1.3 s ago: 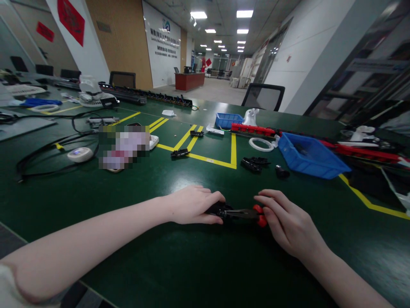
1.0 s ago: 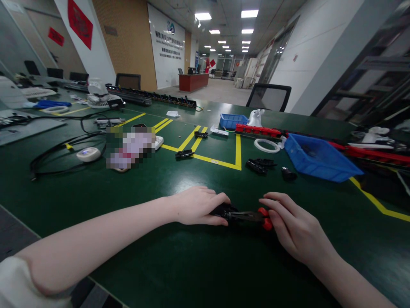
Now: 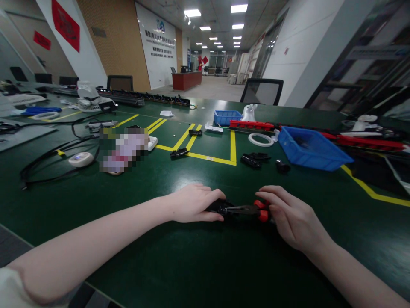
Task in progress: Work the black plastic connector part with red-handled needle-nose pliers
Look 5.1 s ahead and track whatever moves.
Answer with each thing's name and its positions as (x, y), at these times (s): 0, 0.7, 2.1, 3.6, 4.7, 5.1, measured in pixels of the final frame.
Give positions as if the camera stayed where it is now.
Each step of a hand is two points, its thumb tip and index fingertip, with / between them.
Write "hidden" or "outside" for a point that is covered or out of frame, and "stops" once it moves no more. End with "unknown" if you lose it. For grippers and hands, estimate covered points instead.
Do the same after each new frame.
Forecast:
red-handled needle-nose pliers: (257, 210) (254, 212) (257, 215) (247, 214) stops
black plastic connector part: (219, 207) (219, 208) (219, 217) (217, 216) (217, 221) (218, 221)
left hand: (222, 220)/(223, 201) (221, 220)/(222, 203) (215, 223)/(233, 211) (225, 241)/(236, 186) (226, 248)/(229, 215) (227, 247)/(230, 215)
right hand: (270, 204)/(256, 195) (260, 204)/(256, 205) (266, 210)/(256, 206) (256, 208)/(250, 206) (255, 207)/(252, 209) (255, 206)/(252, 210)

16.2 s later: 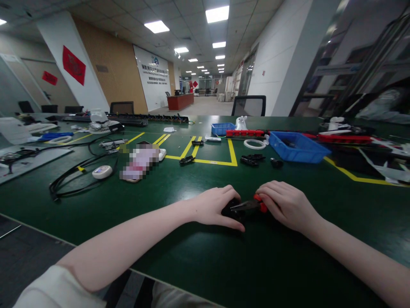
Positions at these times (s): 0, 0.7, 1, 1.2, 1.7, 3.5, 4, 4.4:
red-handled needle-nose pliers: (257, 203) (258, 202) (260, 202) (259, 203) (258, 203) (269, 202) (280, 203) hidden
right hand: (261, 195)/(258, 197) (261, 194)/(258, 197) (264, 193)/(260, 196) (263, 193)/(259, 197) (262, 194)/(258, 198) (271, 195)/(262, 190) (291, 212)/(287, 191) unknown

